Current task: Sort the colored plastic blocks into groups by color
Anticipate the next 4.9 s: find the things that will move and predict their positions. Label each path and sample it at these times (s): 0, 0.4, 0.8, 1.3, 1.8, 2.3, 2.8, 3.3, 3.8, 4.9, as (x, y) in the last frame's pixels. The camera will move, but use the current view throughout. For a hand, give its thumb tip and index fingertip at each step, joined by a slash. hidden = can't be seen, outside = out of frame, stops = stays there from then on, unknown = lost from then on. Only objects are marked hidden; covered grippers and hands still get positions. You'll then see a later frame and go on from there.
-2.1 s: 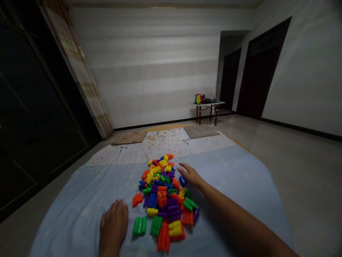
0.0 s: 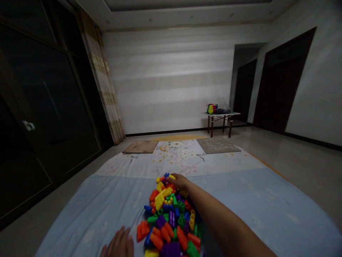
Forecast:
pile of colored plastic blocks: (170, 218) (170, 225) (168, 230) (168, 229) (161, 228) (164, 239) (165, 230) (165, 229) (168, 224) (163, 222)
right hand: (167, 179)/(168, 180) (180, 181)/(181, 178) (185, 197)/(184, 190) (200, 208)/(200, 200) (178, 206)/(176, 202) (209, 215)/(205, 206) (207, 217)/(203, 210) (205, 221)/(201, 214) stops

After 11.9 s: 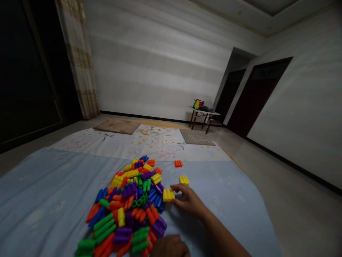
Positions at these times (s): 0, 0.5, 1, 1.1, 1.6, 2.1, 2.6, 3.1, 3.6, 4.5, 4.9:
yellow three-tube block: (169, 195) (181, 192) (184, 196) (184, 196) (186, 193) (194, 180) stops
yellow two-tube block: (156, 178) (156, 178) (156, 178) (156, 178) (156, 178) (156, 178) (156, 178) (156, 178) (162, 177) (188, 191) hidden
right hand: (174, 201)/(171, 189) (187, 196)/(182, 186) (190, 201)/(184, 188) (189, 202)/(184, 188) (189, 199)/(185, 188) (197, 184)/(193, 175) (199, 184)/(195, 175) (167, 182)/(164, 175) (163, 183)/(163, 173) (192, 196)/(189, 189) (178, 197)/(174, 191)

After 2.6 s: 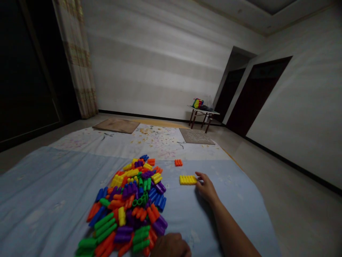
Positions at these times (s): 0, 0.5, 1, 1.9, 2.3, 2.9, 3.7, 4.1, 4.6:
yellow two-tube block: (157, 178) (157, 178) (162, 176) (188, 190) hidden hidden (188, 190) stops
purple block: (161, 188) (161, 188) (161, 188) (161, 188) (161, 188) (170, 191) (183, 211) (194, 210) (196, 210)
right hand: (199, 182)/(195, 174) (167, 180)/(164, 174) (163, 182)/(163, 172) (192, 195)/(189, 188) (178, 196)/(174, 189) (176, 194)/(172, 191) (186, 219)/(181, 201) (199, 219)/(192, 202) (198, 215)/(193, 200)

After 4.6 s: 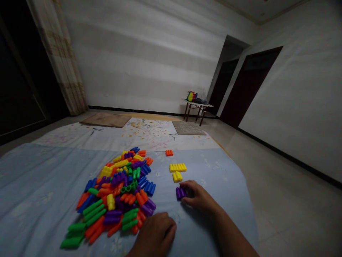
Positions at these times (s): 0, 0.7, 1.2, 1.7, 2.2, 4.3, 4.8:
orange block: (142, 197) (142, 197) (142, 197) (151, 192) hidden (177, 153) (176, 152)
left hand: (172, 227)/(173, 234) (172, 228)/(173, 233) (178, 251)/(177, 255) (174, 251)/(176, 255) (176, 244)/(183, 233) unknown
right hand: (184, 198)/(180, 185) (187, 182)/(182, 180) (150, 207)/(149, 197) (149, 198)/(148, 190) (134, 211)/(132, 198) (180, 152)/(180, 151) (179, 152)/(180, 151)

